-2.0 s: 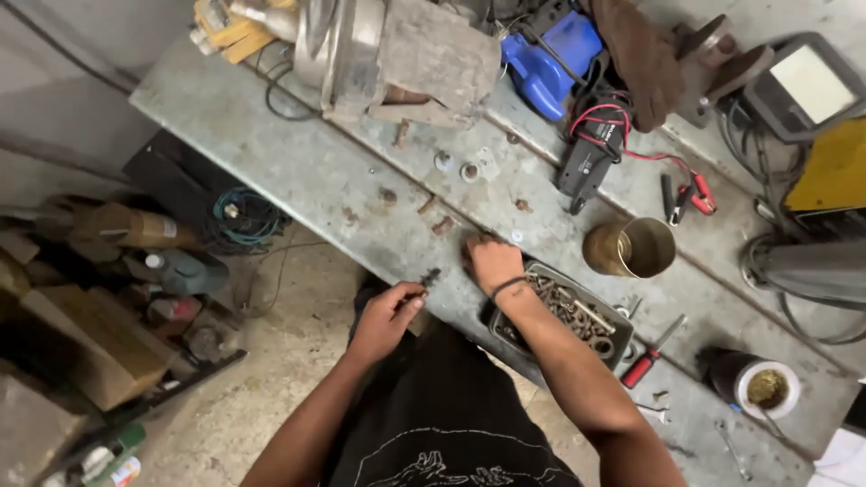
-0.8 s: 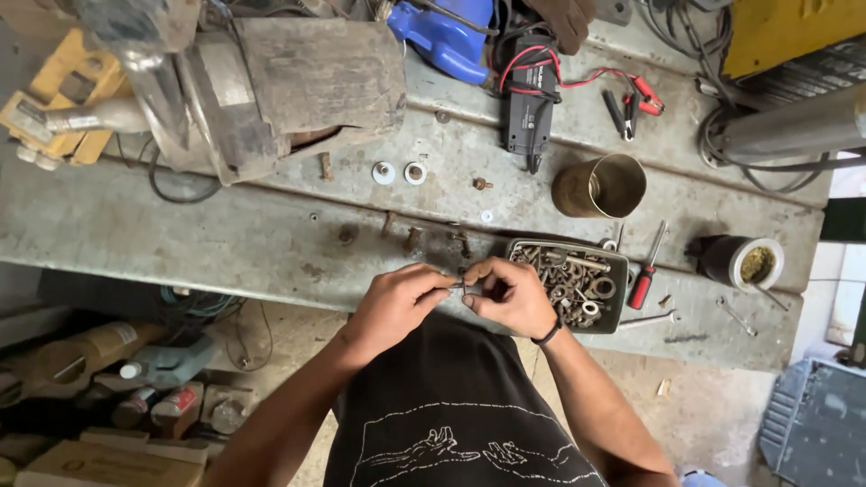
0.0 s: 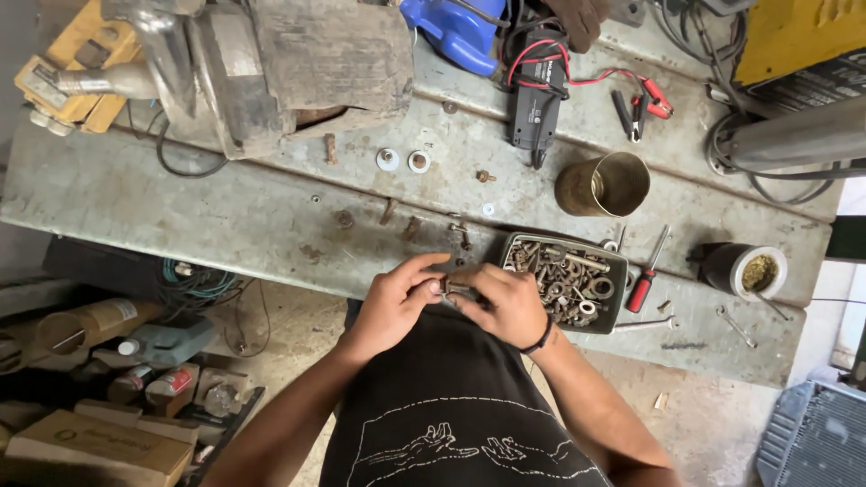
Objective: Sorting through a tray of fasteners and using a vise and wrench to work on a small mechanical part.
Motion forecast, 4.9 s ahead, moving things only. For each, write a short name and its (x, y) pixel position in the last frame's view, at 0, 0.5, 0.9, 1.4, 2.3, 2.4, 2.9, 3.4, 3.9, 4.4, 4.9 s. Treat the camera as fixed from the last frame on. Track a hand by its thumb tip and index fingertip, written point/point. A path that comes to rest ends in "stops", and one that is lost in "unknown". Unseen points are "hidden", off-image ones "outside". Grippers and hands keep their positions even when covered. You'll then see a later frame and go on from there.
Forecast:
small steel bolt: (456, 288) (456, 288) (422, 275) (430, 275) (448, 285) (449, 284) (449, 283) (449, 282) (449, 283) (450, 288) (448, 299)
small dark nut: (460, 261) (460, 261) (462, 272) (447, 273) (458, 289) (459, 288) (459, 289) (456, 285) (456, 287) hidden hidden
left hand: (436, 283)/(445, 257) (446, 286)/(457, 268) (411, 268)/(426, 260) (422, 276)/(421, 261) (444, 286)/(446, 268) (443, 285)/(444, 269) (442, 285)/(443, 269) (445, 285)/(446, 269) (443, 285)/(444, 271) (450, 290)/(451, 275) (445, 278)/(436, 289)
right hand: (451, 295)/(455, 283) (448, 293)/(459, 288) (465, 283)/(471, 269) (444, 278)/(451, 266) (464, 280)/(460, 298) (470, 271)/(455, 320) (451, 302)/(457, 285) (491, 267)/(448, 320) (511, 297)/(459, 284) (457, 287)/(450, 320) (449, 311)/(452, 305)

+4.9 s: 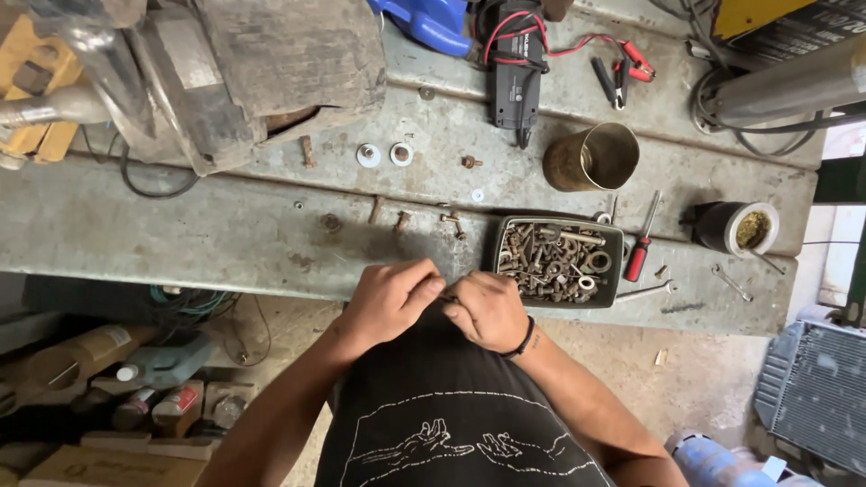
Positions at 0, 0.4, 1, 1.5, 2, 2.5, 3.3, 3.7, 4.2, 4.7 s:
small steel bolt: (447, 296) (446, 300) (442, 297) (438, 294) (447, 298) (447, 295) (455, 304) (454, 308) (460, 290) (461, 317)
left hand: (441, 277)/(433, 288) (447, 296)/(425, 310) (444, 281)/(417, 298) (432, 264)/(413, 307) (440, 279)/(420, 306) (442, 287)/(422, 304) (450, 279)/(426, 311) (443, 274)/(426, 311) (460, 284)/(438, 298) (455, 290)/(436, 330)
right hand: (449, 309)/(451, 301) (452, 313)/(455, 306) (447, 273)/(459, 321) (438, 305)/(453, 291) (448, 311)/(455, 296) (447, 307)/(452, 292) (453, 317)/(462, 295) (452, 318)/(460, 300) (474, 276)/(476, 318) (456, 335)/(474, 309)

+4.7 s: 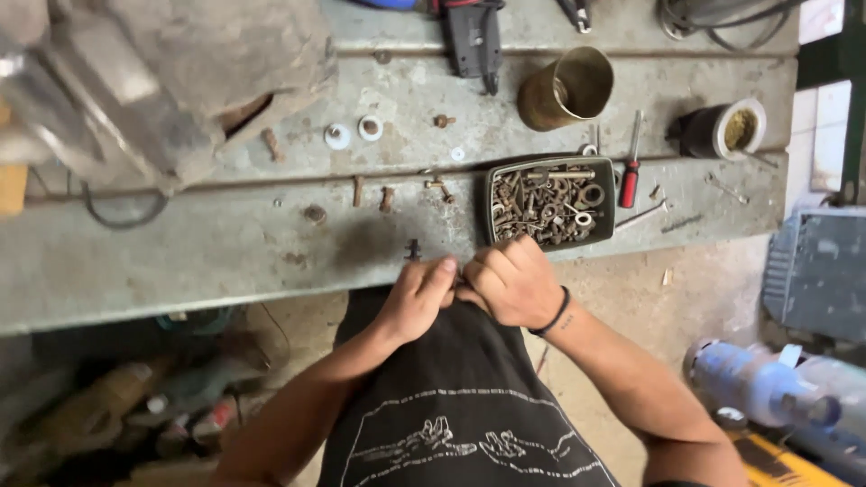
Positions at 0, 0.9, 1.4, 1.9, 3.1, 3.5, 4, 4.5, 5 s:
small steel bolt: (460, 280) (756, 379) outside outside hidden outside outside stops
left hand: (448, 255)/(438, 298) (761, 355)/(727, 379) outside/(863, 315) outside outside outside outside outside outside
right hand: (458, 298)/(471, 270) (781, 394)/(780, 379) outside outside outside outside outside outside outside

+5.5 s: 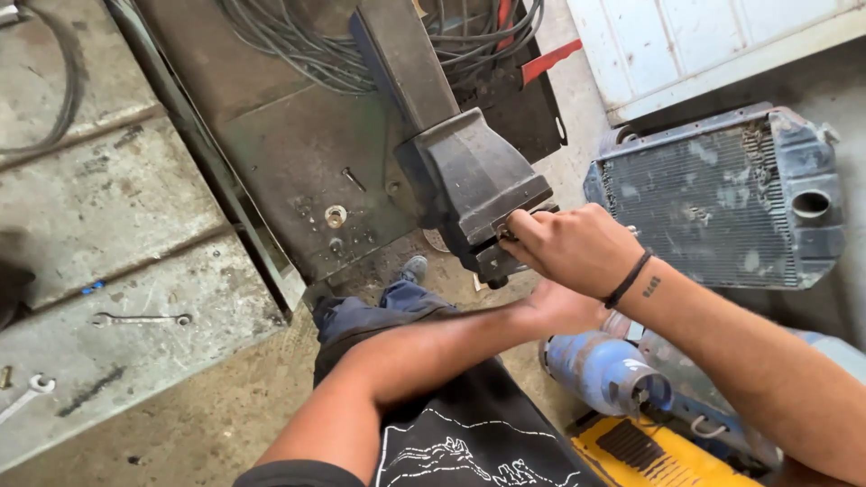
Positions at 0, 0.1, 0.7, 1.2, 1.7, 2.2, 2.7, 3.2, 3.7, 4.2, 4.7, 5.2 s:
silver combination wrench: (14, 409) (14, 409) (14, 409) (14, 409) (14, 409) (13, 421) (476, 388) (569, 259) (574, 217) (570, 222) (561, 280) (566, 268)
steel vise handle: (514, 286) (520, 279) (541, 255) hidden hidden hidden hidden (565, 218) stops
left hand: (623, 285)/(602, 288) (618, 283)/(604, 282) (553, 248)/(539, 210) (550, 234)/(552, 221) (224, 332)/(209, 311) (48, 402)/(34, 398) (513, 456)/(522, 436) (525, 251)/(529, 214) (534, 253)/(533, 226) (520, 245)/(522, 224) (516, 240)/(529, 229) (511, 241)/(522, 223)
right hand: (514, 245)/(529, 234) (525, 243)/(534, 217) (565, 218)/(580, 225) (528, 218)/(533, 217) (524, 221)/(523, 223) (485, 278)/(481, 278) (485, 322)/(438, 304) (571, 257)/(551, 260) (571, 219)/(549, 207) (567, 225)/(548, 211) (580, 320)/(564, 287) (590, 294)/(564, 272)

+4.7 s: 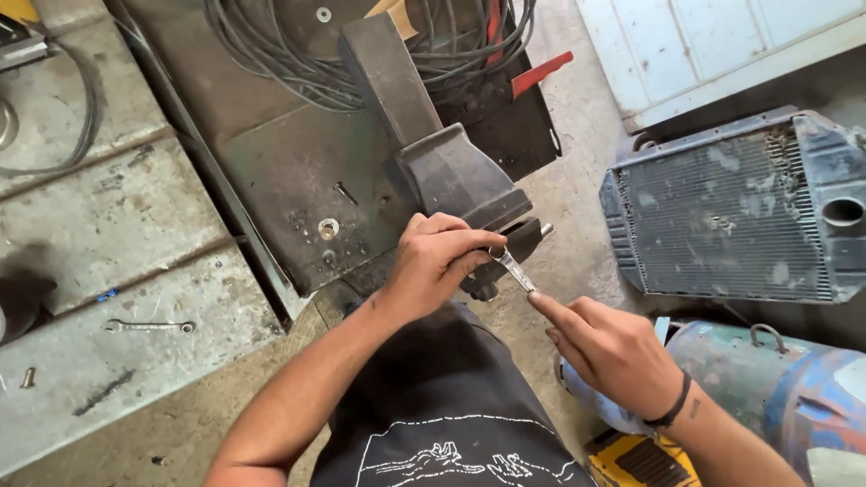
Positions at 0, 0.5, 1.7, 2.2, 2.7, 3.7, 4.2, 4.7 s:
silver combination wrench: (533, 291) (536, 279) (461, 240) (554, 244) (478, 324) (505, 188) (507, 187) (510, 317)
left hand: (488, 251)/(501, 241) (484, 253)/(492, 235) (487, 271)/(483, 241) (482, 259)/(484, 242) (477, 265)/(487, 241) (471, 260)/(479, 238) stops
right hand: (554, 331)/(536, 297) (561, 305)/(535, 283) (346, 192)/(307, 173) (591, 245)/(603, 226) (478, 393)/(486, 370) (492, 87)/(475, 71) (508, 205)/(523, 119) (553, 372)/(541, 346)

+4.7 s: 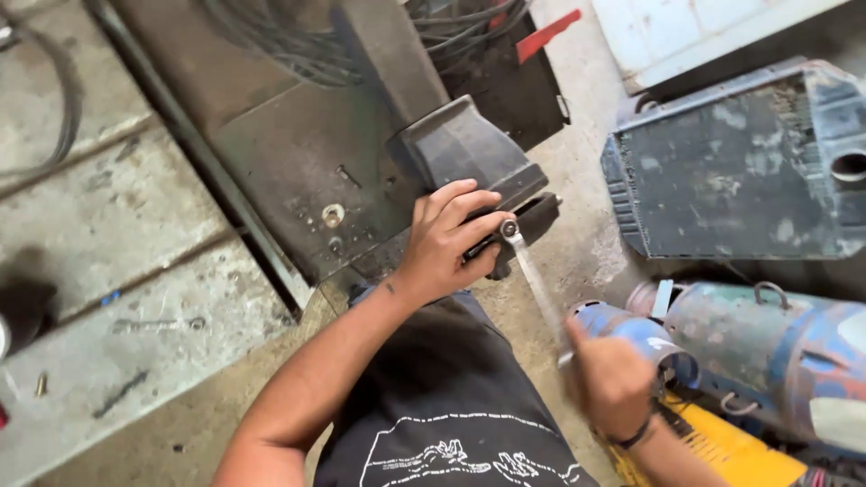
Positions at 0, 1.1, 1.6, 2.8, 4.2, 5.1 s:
silver combination wrench: (539, 295) (571, 195) (502, 285) hidden (542, 265) (559, 232)
left hand: (497, 237)/(508, 220) (493, 239)/(504, 218) (499, 244)/(511, 207) (489, 261)/(483, 197) (487, 252)/(494, 215) (489, 265)/(483, 219)
right hand: (583, 347)/(571, 322) (600, 127)/(575, 139) (449, 405)/(422, 388) (326, 149)/(269, 114) (572, 336)/(588, 268) (297, 225)/(316, 203)

